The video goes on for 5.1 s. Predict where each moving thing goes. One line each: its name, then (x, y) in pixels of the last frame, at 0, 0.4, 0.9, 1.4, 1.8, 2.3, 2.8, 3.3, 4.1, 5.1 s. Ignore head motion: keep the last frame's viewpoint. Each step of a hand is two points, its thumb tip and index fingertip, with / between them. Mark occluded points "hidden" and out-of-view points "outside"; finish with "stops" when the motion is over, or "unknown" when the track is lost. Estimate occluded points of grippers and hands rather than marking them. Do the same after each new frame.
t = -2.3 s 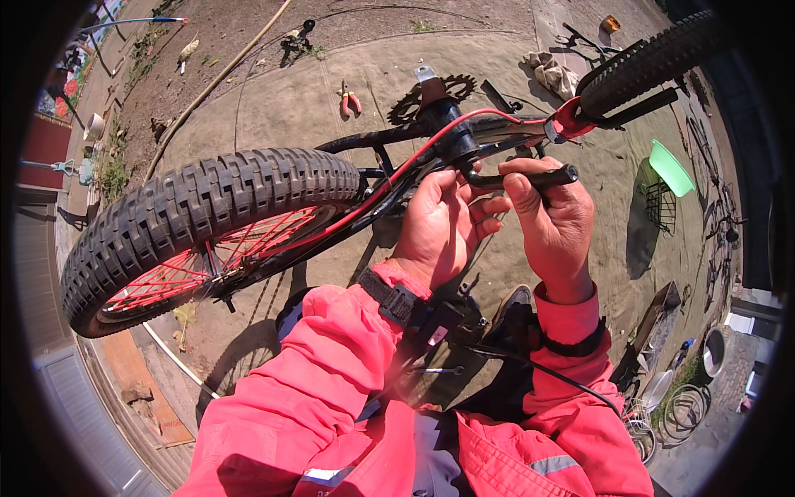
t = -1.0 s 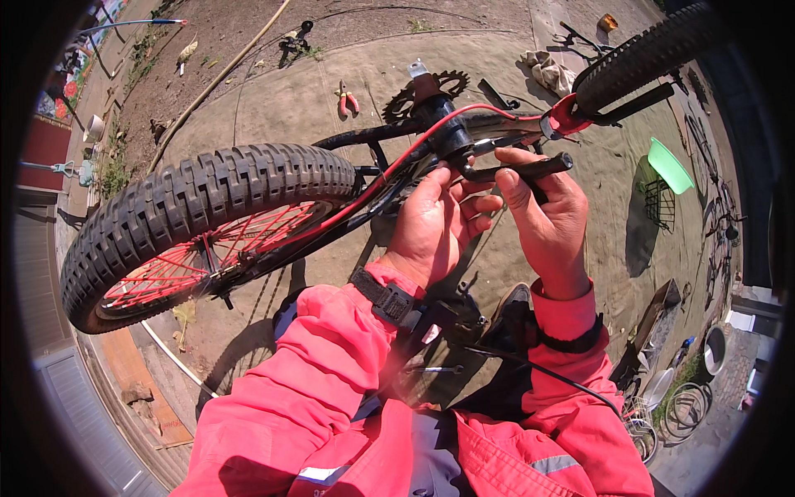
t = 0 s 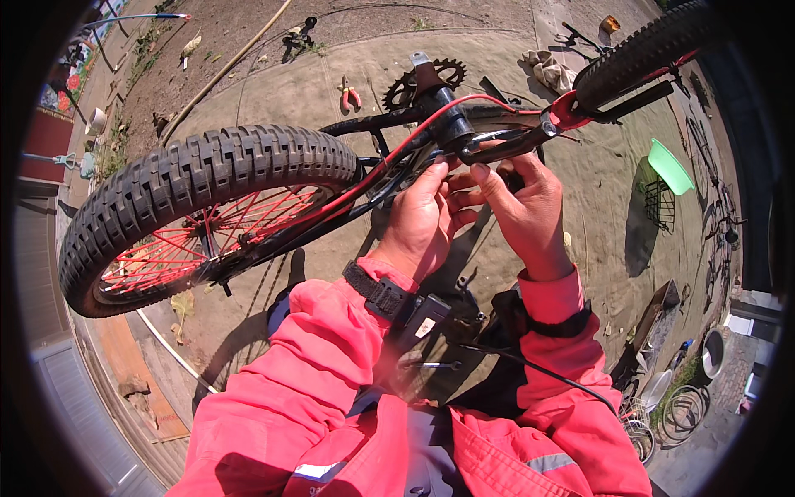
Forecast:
red and black bicycle: (400, 160) (400, 161) (400, 156) (403, 143) (403, 144) (410, 146) (412, 147) stops
left hand: (436, 161)/(465, 156) (434, 163)/(449, 168) (446, 104)/(387, 61) (415, 36)/(414, 67) (417, 40)/(411, 78) (423, 42)/(413, 76) stops
right hand: (477, 170)/(480, 154) (467, 163)/(472, 147) (463, 159)/(470, 142) (460, 161)/(469, 144) (460, 163)/(468, 150) (440, 160)/(466, 146) (438, 156)/(466, 138) (442, 148)/(462, 146) stops

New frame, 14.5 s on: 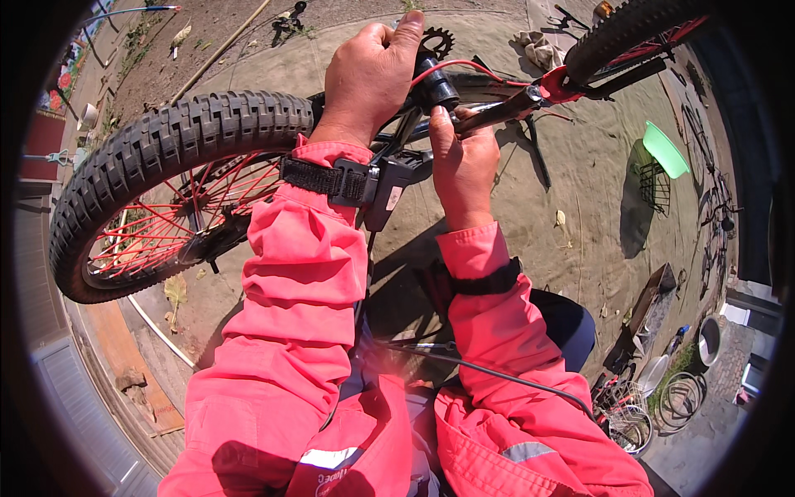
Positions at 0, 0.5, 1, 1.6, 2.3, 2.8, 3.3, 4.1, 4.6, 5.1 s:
red and black bicycle: (400, 118) (400, 118) (400, 118) (400, 118) (400, 118) (400, 119) (399, 119) (399, 118) (398, 117) (382, 117)
left hand: (420, 19)/(396, 54) (419, 19)/(396, 56) (420, 19)/(396, 53) (418, 18)/(397, 53) (418, 19)/(396, 54) (416, 17)/(398, 53) (416, 17)/(394, 56) (418, 17)/(395, 55) (412, 15)/(396, 48) (435, 128)/(432, 142)
right hand: (434, 113)/(447, 116) (431, 118)/(455, 110) (432, 113)/(455, 111) (436, 109)/(447, 118) (431, 119)/(457, 113) (439, 109)/(447, 121) (435, 110)/(459, 111) (459, 120)/(489, 99) (479, 102)/(479, 95) (481, 97)/(481, 91)

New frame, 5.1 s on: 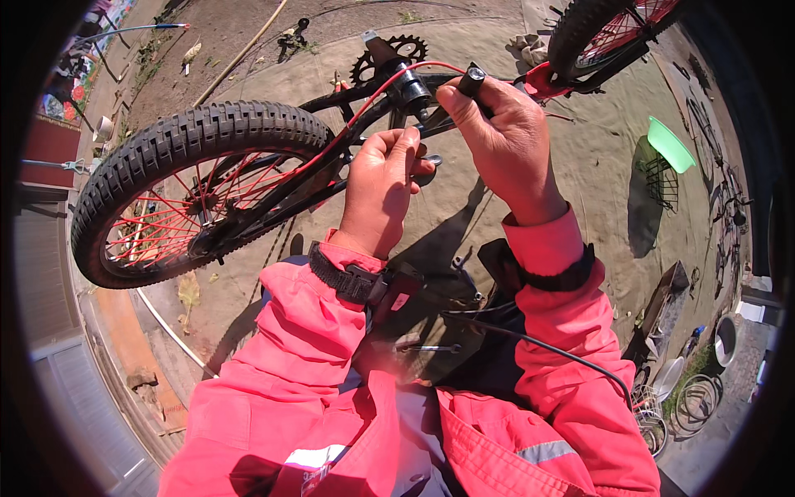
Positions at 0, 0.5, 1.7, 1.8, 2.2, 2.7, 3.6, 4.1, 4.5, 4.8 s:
black crank arm: (458, 98) (459, 97) (458, 99) (457, 99) (457, 98) (464, 97) (460, 98) (458, 94) (456, 89) (445, 73)
small metal nut: (419, 127) hidden hidden hidden hidden (438, 160) (436, 161) hidden hidden hidden
red and black bicycle: (366, 122) (366, 122) (366, 122) (366, 122) (366, 122) (366, 122) (366, 122) (350, 114) (355, 118) (357, 118)
left hand: (413, 126)/(413, 140) (411, 103)/(428, 111) (409, 105)/(422, 109) (412, 106)/(422, 109) (422, 104)/(428, 111) (441, 160)/(419, 127) (424, 146)/(417, 127) (403, 124)/(415, 111) (421, 97)/(414, 91) (395, 96)/(395, 95)
right hand: (440, 91)/(446, 87) (445, 90)/(443, 90) (448, 89)/(446, 91) (445, 89)/(445, 92) (442, 91)/(444, 90) (458, 84)/(453, 82) (456, 83)/(452, 82) (448, 87)/(450, 87) (445, 81)/(446, 85) (439, 80)/(437, 87)

